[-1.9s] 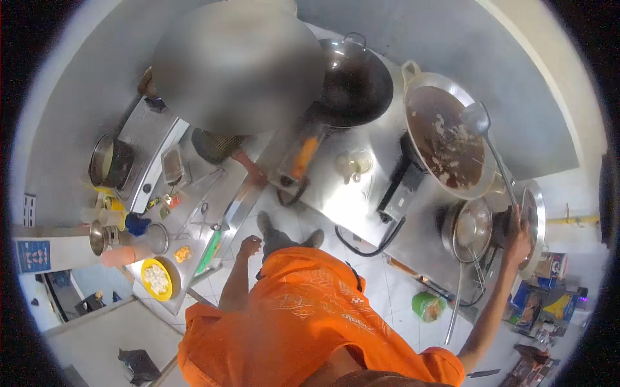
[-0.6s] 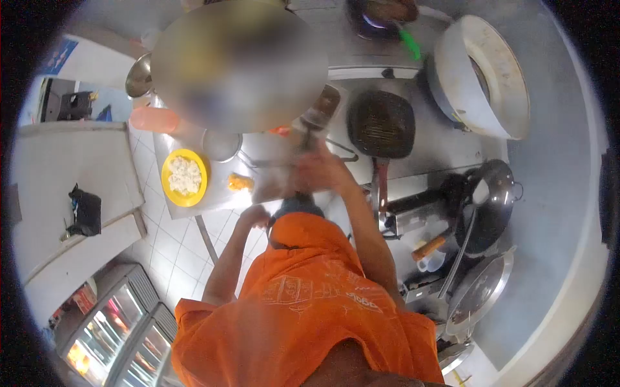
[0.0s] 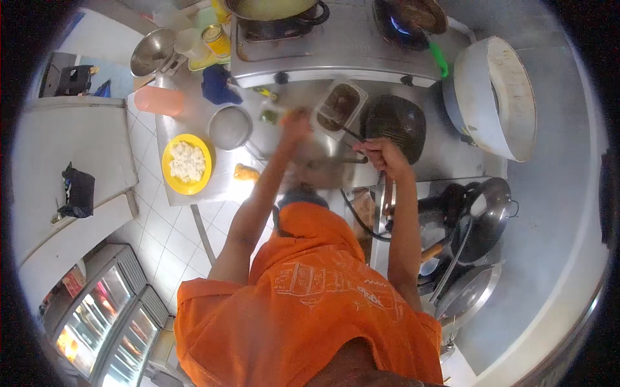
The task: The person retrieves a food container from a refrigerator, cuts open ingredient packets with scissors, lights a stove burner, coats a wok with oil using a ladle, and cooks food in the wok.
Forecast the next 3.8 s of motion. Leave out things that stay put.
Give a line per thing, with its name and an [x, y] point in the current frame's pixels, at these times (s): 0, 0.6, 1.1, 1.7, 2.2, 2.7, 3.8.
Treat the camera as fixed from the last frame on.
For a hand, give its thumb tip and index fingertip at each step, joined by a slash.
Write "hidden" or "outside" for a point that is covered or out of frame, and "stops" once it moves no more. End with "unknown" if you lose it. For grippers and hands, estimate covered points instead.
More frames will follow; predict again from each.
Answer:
clear plastic container of brown paste: [339, 106] [339, 106] [352, 123] [359, 120] [359, 123] [358, 128] [362, 113]
thin long-handled spoon: [347, 131] [365, 162] [361, 168] [360, 158] [369, 165] [373, 175] [444, 240]
left hand: [308, 116]/[308, 111] [326, 129]/[324, 117] [341, 141]/[345, 131] [351, 136]/[352, 127] [352, 138]/[357, 129] [350, 146]/[355, 139] [348, 129]/[359, 122]
right hand: [367, 143]/[358, 149] [377, 181]/[373, 189] [368, 190]/[364, 201] [367, 184]/[360, 189] [371, 190]/[369, 197] [380, 199]/[378, 198] [434, 270]/[428, 269]

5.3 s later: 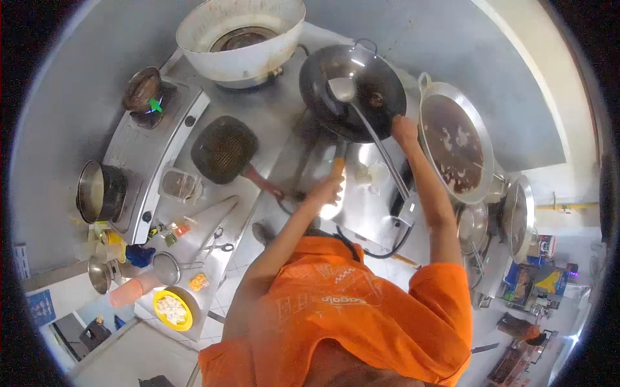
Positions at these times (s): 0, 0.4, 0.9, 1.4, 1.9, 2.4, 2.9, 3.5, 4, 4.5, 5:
thin long-handled spoon: [387, 109] [389, 109] [382, 111] [381, 107] [383, 99] [388, 89] [385, 91] [385, 99] [230, 141] [178, 176] [182, 185]
left hand: [341, 179]/[342, 183] [342, 180]/[339, 184] [341, 180]/[338, 183] [339, 180]/[338, 183] [337, 178]/[341, 182] [334, 185]/[338, 186] [325, 192]/[332, 192] [319, 195]/[325, 192] [189, 205]/[178, 210] [180, 193]/[159, 175] [175, 191]/[156, 175]
right hand: [396, 121]/[399, 124] [400, 113]/[402, 108] [393, 116]/[395, 115] [393, 116]/[390, 104] [394, 116]/[391, 105] [397, 115]/[394, 102] [396, 120]/[393, 109] [397, 115]/[395, 109] [258, 139]/[251, 134] [192, 170]/[184, 170] [189, 185]/[187, 181]

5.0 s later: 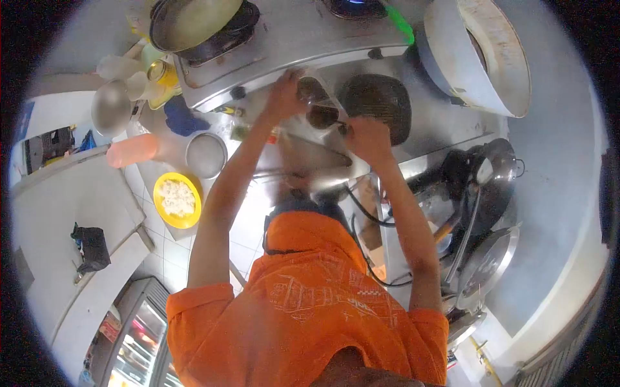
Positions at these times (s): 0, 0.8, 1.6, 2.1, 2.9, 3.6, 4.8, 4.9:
thin long-handled spoon: [339, 122] [329, 118] [339, 120] [331, 122] [514, 231] [518, 234] [491, 223] [501, 225]
right hand: [351, 133]/[348, 124] [332, 130]/[336, 126] [347, 133]/[344, 123] [334, 127]/[331, 121] [504, 246]/[511, 237] [508, 249]/[516, 241] [488, 236]/[490, 226] [495, 241]/[499, 231]

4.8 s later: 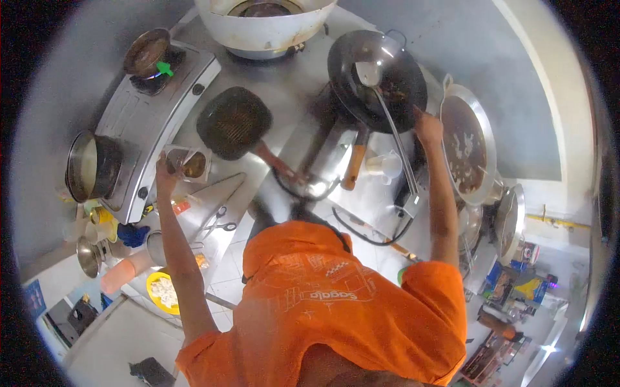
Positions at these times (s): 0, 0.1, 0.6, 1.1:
thin long-handled spoon: [412, 104] [416, 95] [420, 89] [409, 111]
right hand: [421, 118]/[414, 108] [426, 113]/[421, 102] [430, 114]/[424, 99] [419, 122]/[418, 116]

